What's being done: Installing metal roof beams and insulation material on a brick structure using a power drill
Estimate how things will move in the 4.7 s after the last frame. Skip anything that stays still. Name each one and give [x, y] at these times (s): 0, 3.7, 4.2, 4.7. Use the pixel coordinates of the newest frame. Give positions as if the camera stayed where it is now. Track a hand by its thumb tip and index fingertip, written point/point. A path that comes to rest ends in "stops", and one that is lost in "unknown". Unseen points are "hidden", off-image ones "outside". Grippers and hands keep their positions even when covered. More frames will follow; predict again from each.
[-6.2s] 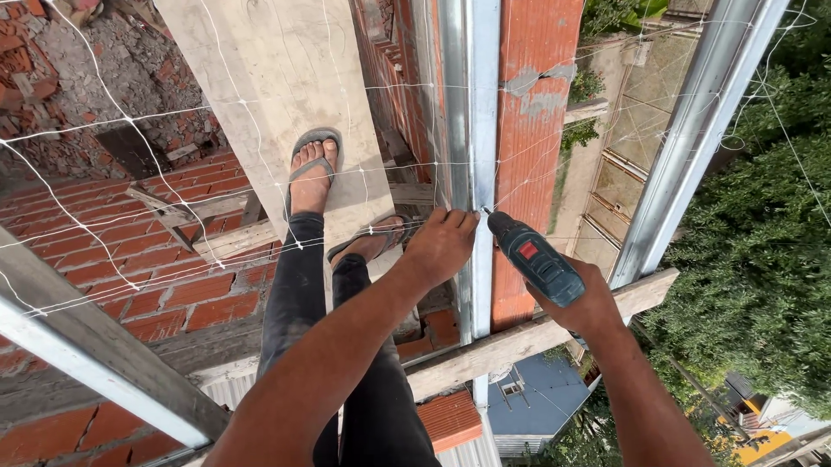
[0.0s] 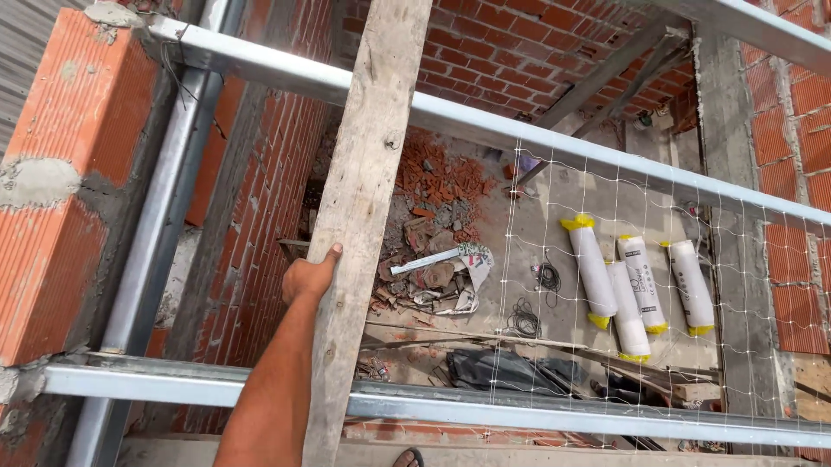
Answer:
turquoise utility knife: hidden outside [325, 330] [442, 212]
narrow weathered wooden plank: [364, 182] [401, 260] stops
left hand: [340, 245]/[309, 264] outside [321, 346]/[325, 322] [436, 216]/[445, 197]

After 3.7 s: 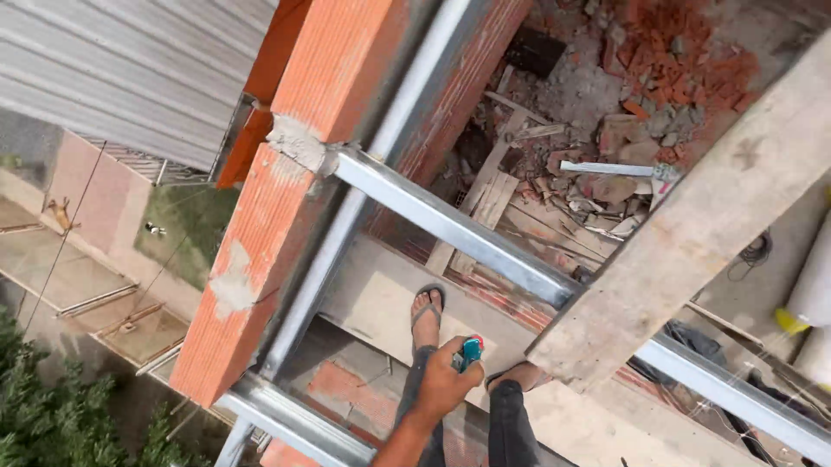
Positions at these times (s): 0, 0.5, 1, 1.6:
turquoise utility knife: [469, 352] [608, 231] outside outside
left hand: [479, 362]/[481, 350] [595, 246]/[613, 222] outside outside

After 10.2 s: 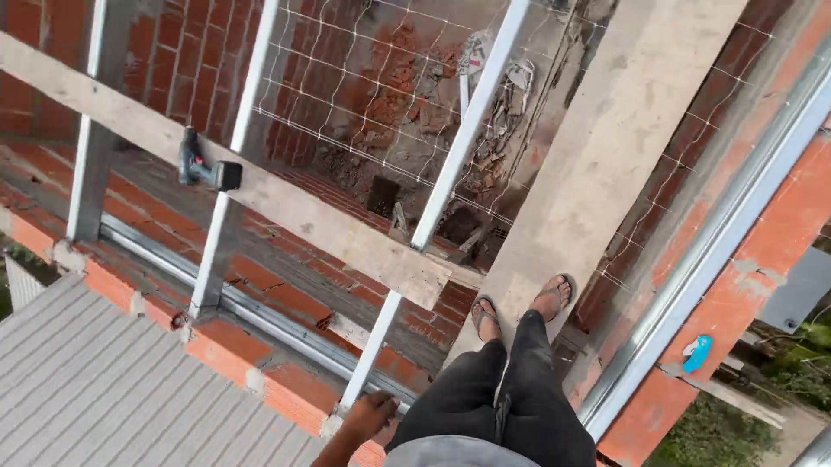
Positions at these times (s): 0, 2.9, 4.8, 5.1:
dark teal cordless drill: [205, 166] hidden [611, 327] [641, 398]
left hand: [397, 399]/[393, 412] [339, 217]/[303, 191] [383, 221]/[365, 206] [356, 364]/[385, 346]

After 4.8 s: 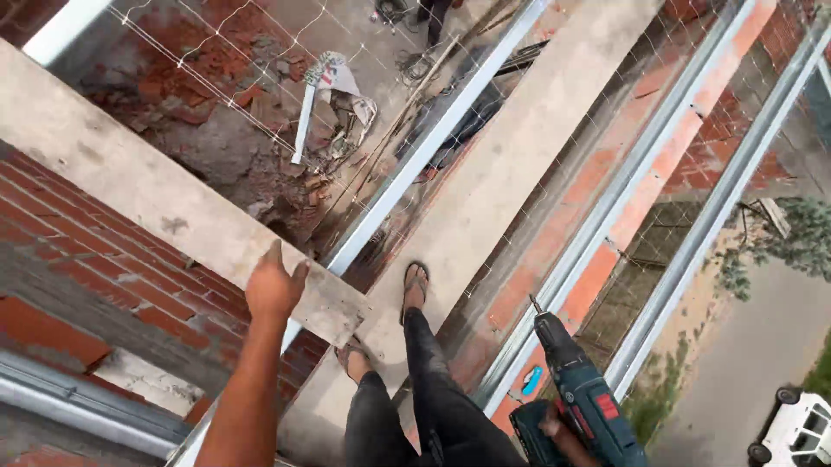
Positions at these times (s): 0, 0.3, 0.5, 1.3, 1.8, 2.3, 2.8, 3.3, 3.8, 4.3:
dark teal cordless drill: [584, 396] [587, 454] [577, 465] [630, 398] [608, 427] [630, 466] [631, 462] [726, 414] outside [830, 214]
left hand: [304, 265]/[274, 241] outside unknown
right hand: [552, 416]/[546, 412] outside/[566, 450] outside/[565, 461] [616, 417]/[615, 406] [598, 448]/[594, 442] outside/[609, 466] [613, 461]/outside [714, 421]/[720, 419] outside outside/[823, 217]

